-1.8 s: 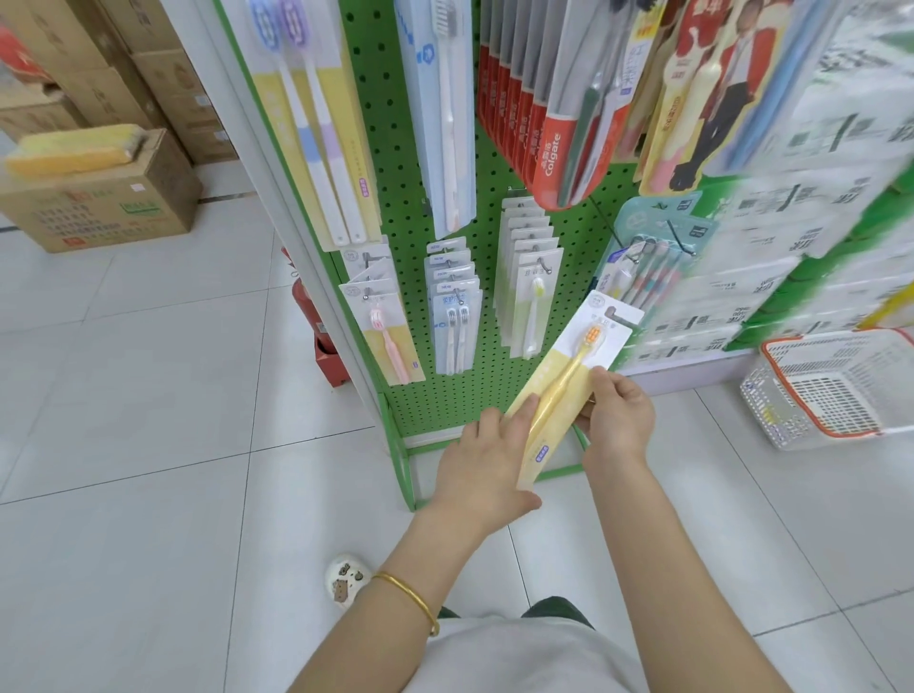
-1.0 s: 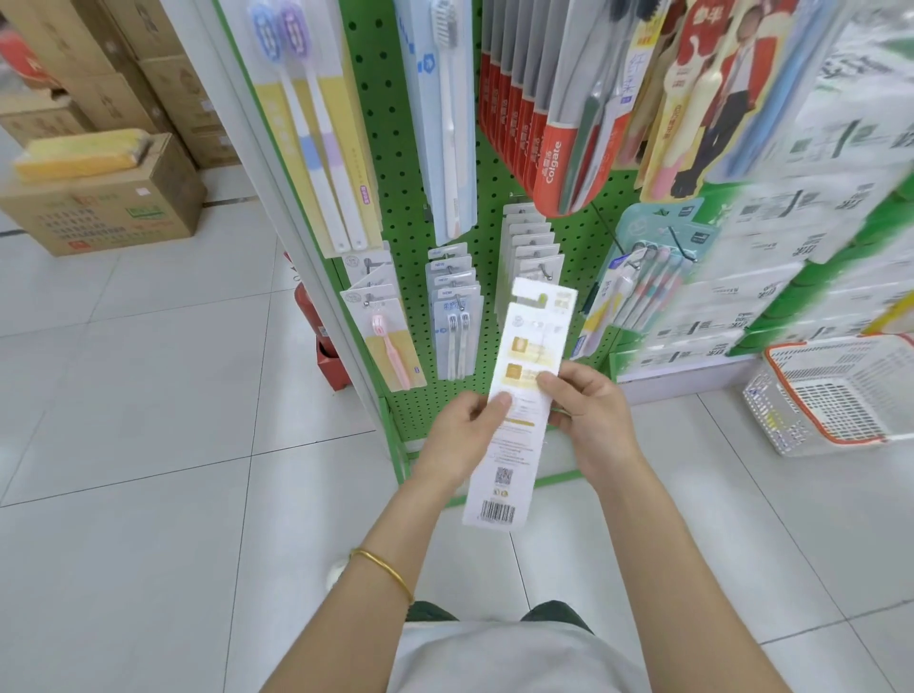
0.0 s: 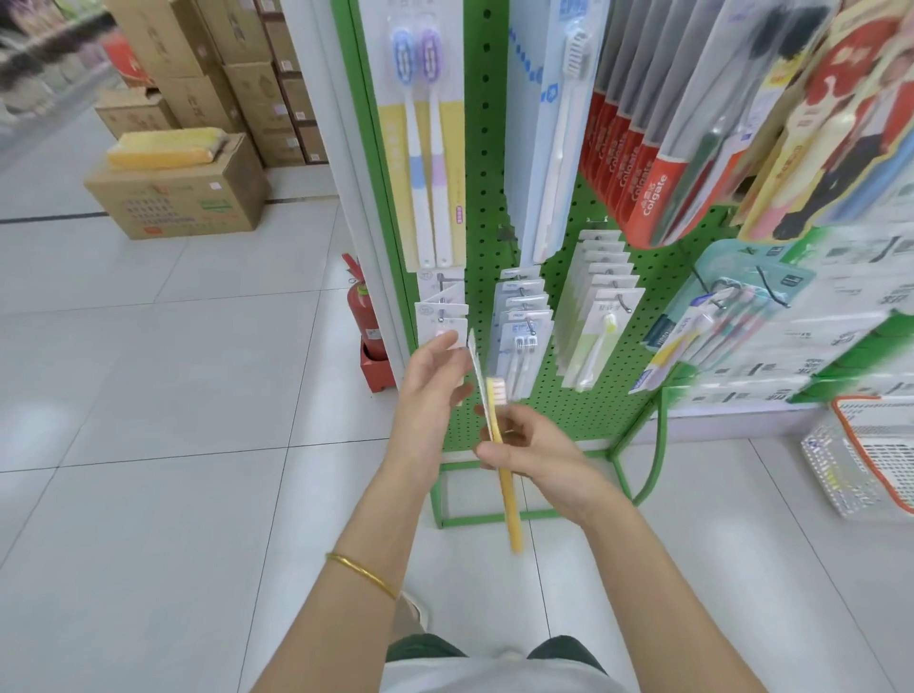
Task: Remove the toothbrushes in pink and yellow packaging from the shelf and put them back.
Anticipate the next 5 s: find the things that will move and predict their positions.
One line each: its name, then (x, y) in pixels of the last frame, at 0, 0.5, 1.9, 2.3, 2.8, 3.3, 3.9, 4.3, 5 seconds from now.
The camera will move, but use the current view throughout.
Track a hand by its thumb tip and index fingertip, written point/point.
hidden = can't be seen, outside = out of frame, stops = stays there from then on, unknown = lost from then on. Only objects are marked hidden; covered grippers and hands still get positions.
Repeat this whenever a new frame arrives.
yellow toothbrush in yellow-white pack: (497, 440) (454, 393) (441, 362) stops
left hand: (458, 352)/(463, 335) (421, 336)/(424, 327) (381, 289)/(395, 277) (408, 266)/(410, 266) (419, 271)/(416, 265) (420, 280)/(410, 274) (423, 279)/(419, 255) (426, 274)/(419, 271) (360, 323)/(360, 324)
right hand: (468, 453)/(474, 417) (421, 396)/(474, 382) (449, 347)/(477, 337) (449, 342)/(479, 326) (450, 340)/(481, 324) (452, 337)/(488, 318) (454, 338)/(490, 321) (460, 341)/(494, 320) (464, 374)/(494, 351)

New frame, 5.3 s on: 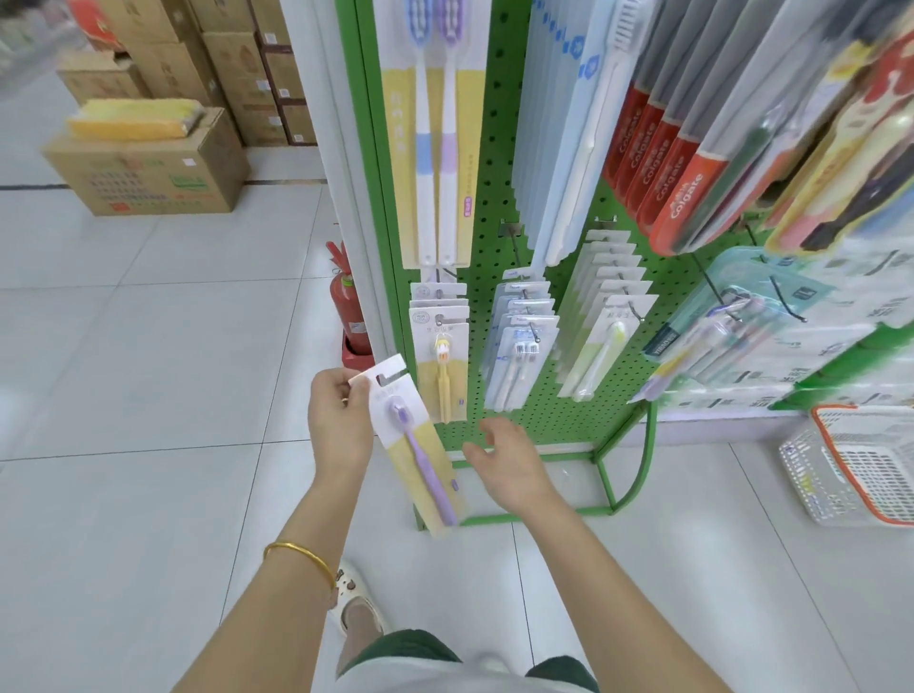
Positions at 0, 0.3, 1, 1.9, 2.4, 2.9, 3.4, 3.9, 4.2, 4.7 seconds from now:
purple toothbrush in yellow-white pack: (416, 446) (493, 472) (579, 445) (626, 408) (540, 469) (498, 487) (466, 414) (444, 383) (444, 369) (444, 364)
left hand: (358, 384)/(361, 382) (424, 379)/(428, 376) (592, 442)/(551, 361) (585, 494)/(600, 455) (529, 353)/(528, 356) (477, 362)/(493, 347) (415, 360)/(426, 342) (393, 355)/(398, 331) (367, 305)/(376, 277) (397, 260)/(414, 247)
right hand: (466, 441)/(478, 422) (502, 447)/(516, 478) (592, 407)/(587, 421) (627, 417)/(631, 408) (549, 465)/(549, 453) (496, 480)/(458, 452) (433, 410)/(478, 393) (415, 390)/(463, 382) (418, 374)/(457, 370) (434, 377)/(469, 366)

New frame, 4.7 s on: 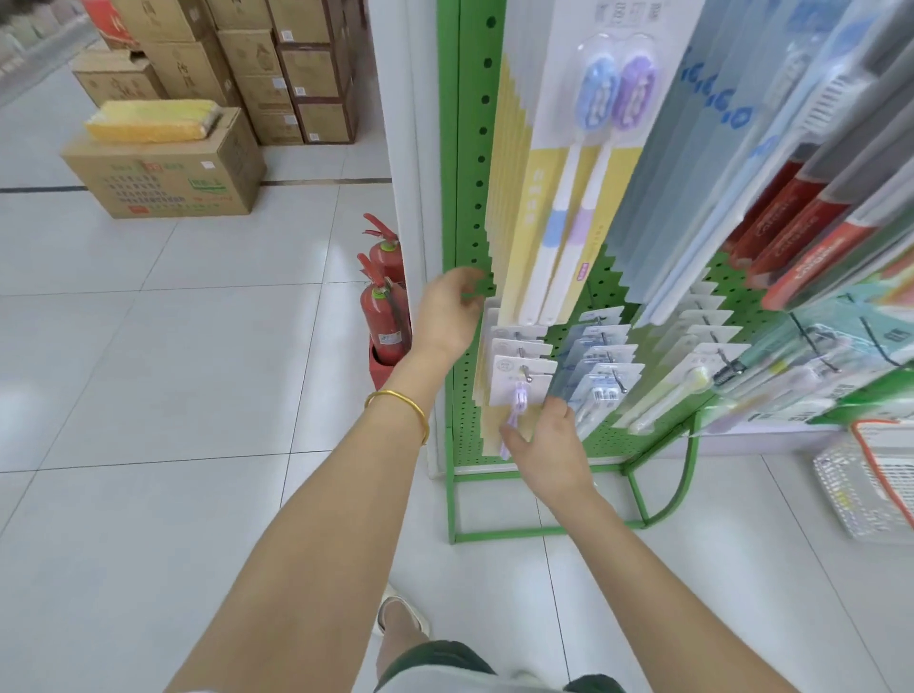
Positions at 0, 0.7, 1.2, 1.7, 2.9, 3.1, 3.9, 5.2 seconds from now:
purple toothbrush in yellow-white pack: hidden (480, 342) (436, 442) (632, 562) (732, 484) (727, 491) (678, 537) (523, 433)
left hand: (467, 300)/(483, 284) (473, 295)/(486, 299) (391, 393)/(403, 390) (560, 452)/(570, 447) (691, 597)/(696, 489) (702, 559)/(709, 534) (682, 417)/(679, 401) (500, 385)/(507, 387)
right hand: (507, 422)/(540, 408) (516, 421)/(549, 413) (538, 458)/(564, 440) (634, 514)/(656, 557) (783, 449)/(724, 455) (748, 467)/(749, 458) (720, 540)/(622, 499) (494, 434)/(542, 420)

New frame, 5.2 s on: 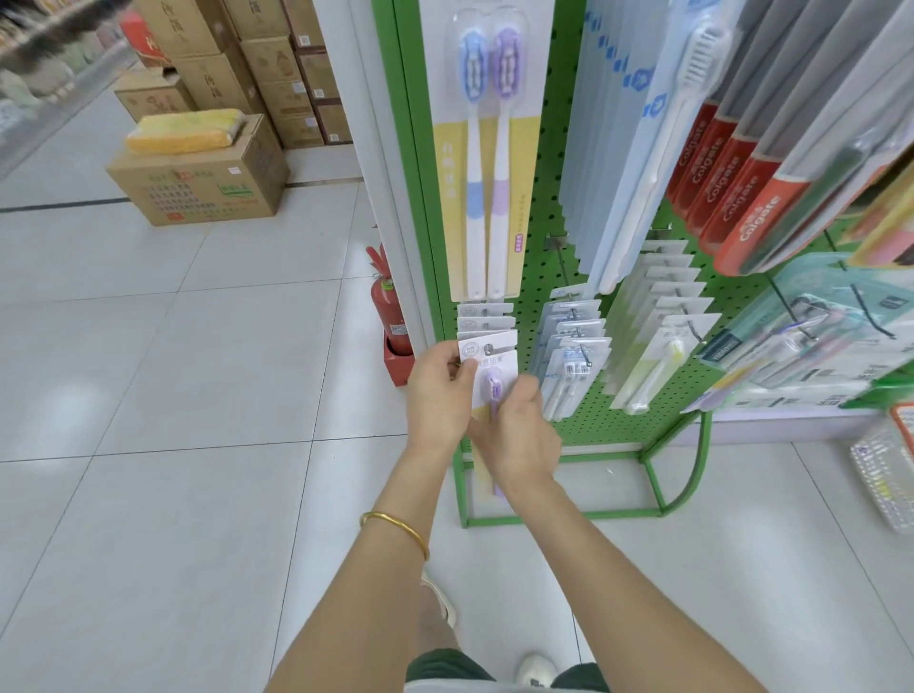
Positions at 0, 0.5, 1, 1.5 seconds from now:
purple toothbrush in yellow-white pack: (491, 407) (488, 382) (488, 386) (488, 392)
right hand: (465, 409)/(514, 395) (466, 384)/(507, 375) (462, 391)/(506, 378) (479, 403)/(520, 373)

